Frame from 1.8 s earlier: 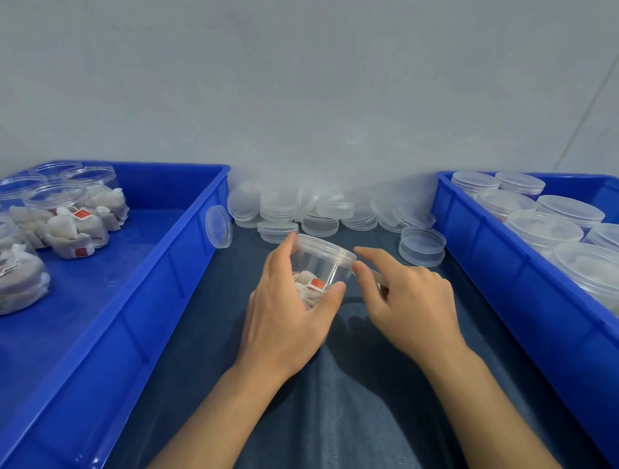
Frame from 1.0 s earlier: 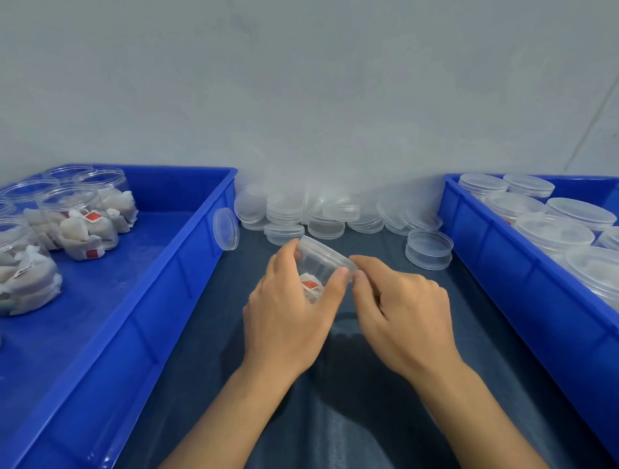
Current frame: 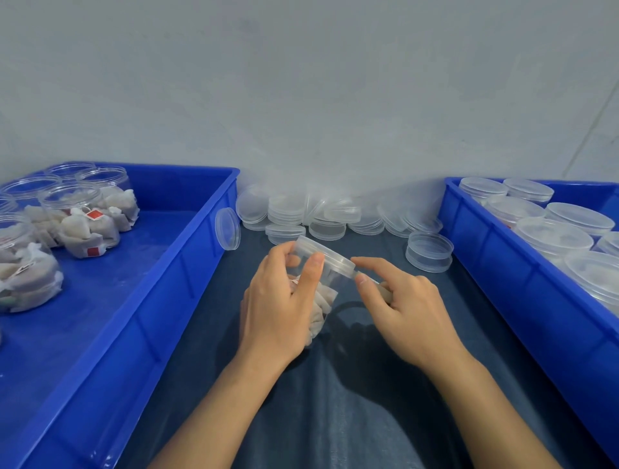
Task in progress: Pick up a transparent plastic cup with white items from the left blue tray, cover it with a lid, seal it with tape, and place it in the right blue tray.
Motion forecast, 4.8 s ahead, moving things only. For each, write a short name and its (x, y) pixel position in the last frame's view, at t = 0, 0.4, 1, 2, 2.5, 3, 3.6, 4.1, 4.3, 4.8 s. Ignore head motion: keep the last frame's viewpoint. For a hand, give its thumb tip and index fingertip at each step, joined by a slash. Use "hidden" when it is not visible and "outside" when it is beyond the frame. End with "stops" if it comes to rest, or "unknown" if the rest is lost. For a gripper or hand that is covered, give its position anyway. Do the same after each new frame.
left hand: (317, 252)/(305, 247) (312, 251)/(313, 256) (339, 269)/(310, 247) (309, 255)/(314, 252) (303, 254)/(320, 259) (328, 263)/(301, 237) (322, 259)/(295, 233) (344, 274)/(306, 248) (343, 274)/(306, 248) (341, 275)/(295, 234)

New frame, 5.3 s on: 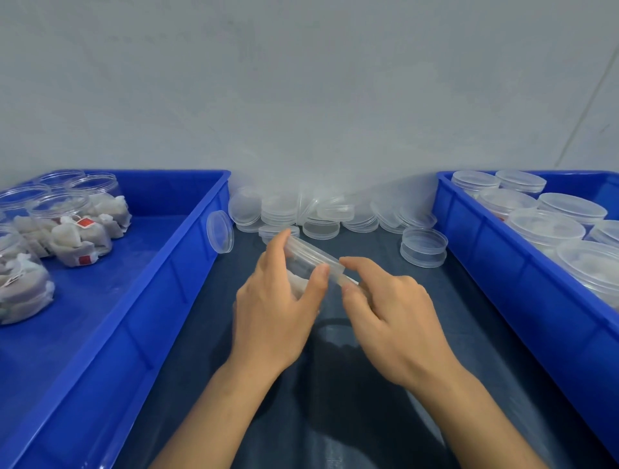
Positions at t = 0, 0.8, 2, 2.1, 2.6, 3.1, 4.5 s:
lidded clear cup of white sachets: (305, 280) (305, 285) (301, 299) (303, 301) (308, 307) (309, 304) (302, 300)
roll of tape: (354, 285) (363, 292) (373, 292) (375, 292) (374, 293) (367, 293) (363, 292)
left hand: (325, 267)/(292, 226) (313, 266)/(294, 231) (303, 256)/(303, 252) (304, 256)/(305, 253) (310, 258)/(309, 258) (306, 262)/(310, 269) (328, 271)/(295, 250)
right hand: (349, 282)/(336, 263) (343, 280)/(342, 266) (359, 276)/(351, 279) (356, 276)/(350, 280) (344, 278)/(352, 286) (340, 277)/(354, 291) (342, 280)/(344, 287)

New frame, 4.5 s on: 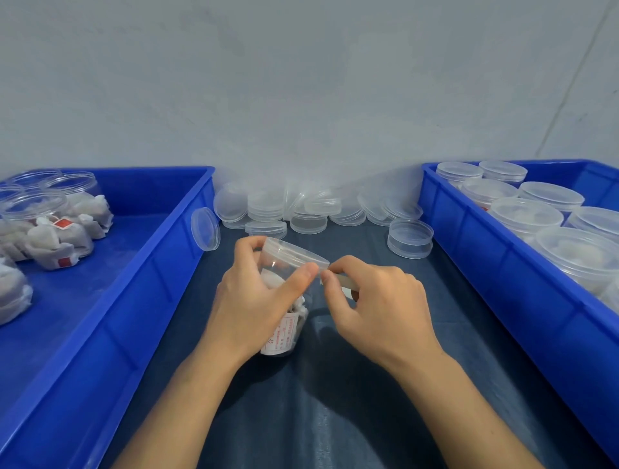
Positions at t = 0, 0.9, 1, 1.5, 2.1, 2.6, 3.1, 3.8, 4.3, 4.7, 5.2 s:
lidded clear cup of white sachets: (287, 295) (276, 290) (275, 291) (277, 289) (279, 290) (272, 290) (270, 291) (269, 288) (270, 288) (269, 289) (280, 301)
roll of tape: (348, 284) (336, 287) (336, 287) (342, 290) (342, 289) (338, 287) (337, 289) (341, 285) (341, 286) (338, 287) (348, 281)
left hand: (312, 265)/(280, 244) (302, 253)/(273, 242) (296, 249)/(273, 242) (311, 271)/(275, 241) (313, 276)/(276, 239) (274, 250)/(258, 213) (273, 254)/(268, 239) (298, 273)/(269, 237) (300, 273)/(267, 238) (294, 273)/(266, 242) (262, 263)/(274, 244)
right hand: (327, 273)/(330, 280) (322, 281)/(315, 277) (322, 280)/(316, 278) (324, 278)/(315, 277) (322, 276)/(319, 285) (323, 277)/(309, 278) (321, 282)/(331, 293) (326, 276)/(340, 289) (325, 278)/(341, 293) (322, 279)/(336, 295) (336, 270)/(342, 287)

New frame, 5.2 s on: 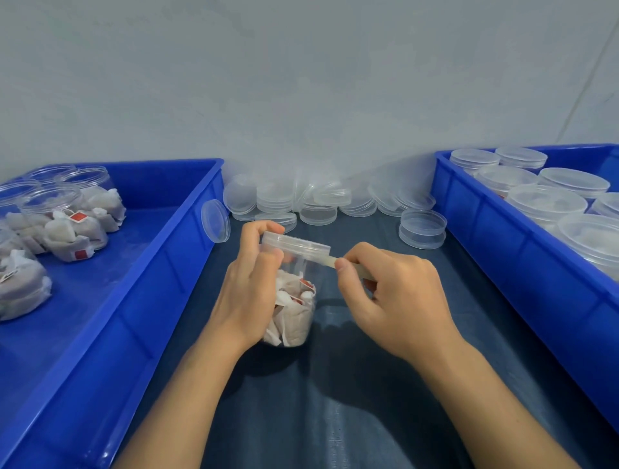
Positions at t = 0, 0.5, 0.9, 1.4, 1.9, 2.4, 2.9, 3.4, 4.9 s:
lidded clear cup of white sachets: (291, 291) (295, 292) (295, 291) (296, 287) (301, 280) (301, 279) (296, 295) (272, 281) (324, 289)
roll of tape: (360, 271) (359, 271) (362, 273) (359, 278) (365, 281) (363, 280) (361, 278) (408, 244) (374, 312)
left hand: (272, 252)/(284, 234) (286, 243)/(288, 237) (291, 240)/(293, 235) (310, 251)/(284, 214) (345, 266)/(290, 221) (339, 269)/(293, 232) (315, 256)/(297, 252) (244, 227)/(311, 247) (302, 255)/(308, 235)
right hand: (347, 259)/(354, 277) (346, 262)/(358, 281) (340, 263)/(360, 286) (336, 263)/(361, 292) (349, 267)/(360, 294) (344, 265)/(377, 294) (340, 268)/(373, 284) (434, 228)/(458, 256) (343, 262)/(349, 227)

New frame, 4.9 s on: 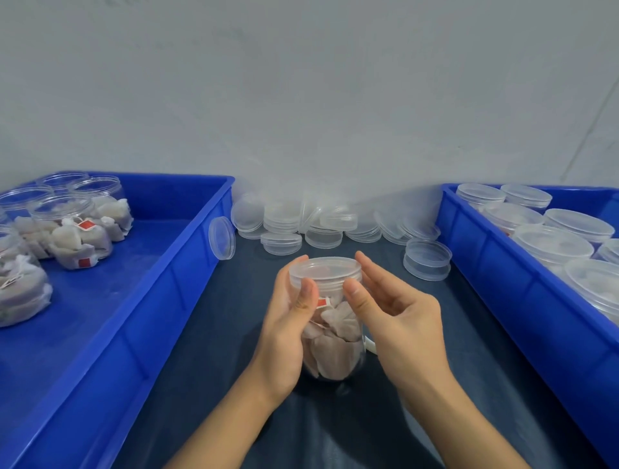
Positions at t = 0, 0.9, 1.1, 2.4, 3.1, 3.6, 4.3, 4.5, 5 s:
lidded clear cup of white sachets: (330, 319) (334, 320) (333, 320) (336, 319) (329, 318) (367, 328) (549, 181) (610, 143) outside
left hand: (310, 283)/(316, 261) (325, 281)/(315, 256) (309, 283)/(313, 258) (322, 283)/(316, 260) (306, 291)/(313, 266) (388, 339)/(350, 254) (562, 201)/(515, 145) (553, 158)/(574, 110) (591, 170)/(610, 166)
right hand: (351, 293)/(358, 257) (368, 283)/(365, 257) (355, 286)/(361, 255) (363, 283)/(363, 253) (351, 280)/(349, 256) (336, 307)/(350, 258) (545, 149)/(564, 104) (594, 103)/outside (599, 141)/outside

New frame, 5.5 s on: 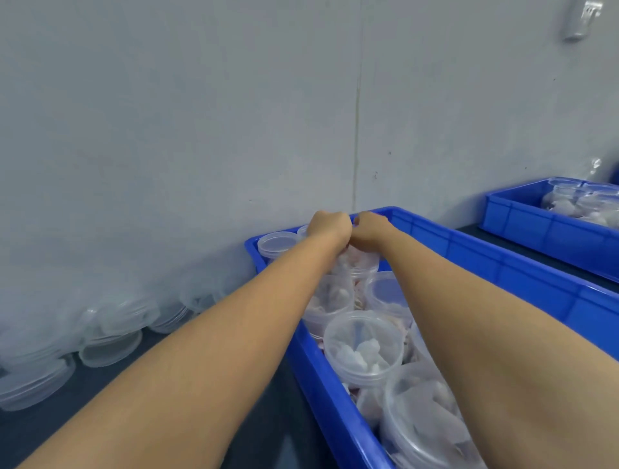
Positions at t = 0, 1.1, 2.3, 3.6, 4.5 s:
lidded clear cup of white sachets: (356, 253) hidden hidden (332, 261) (332, 261)
left hand: (334, 226)/(336, 229) outside unknown
right hand: (344, 235)/(355, 233) outside unknown

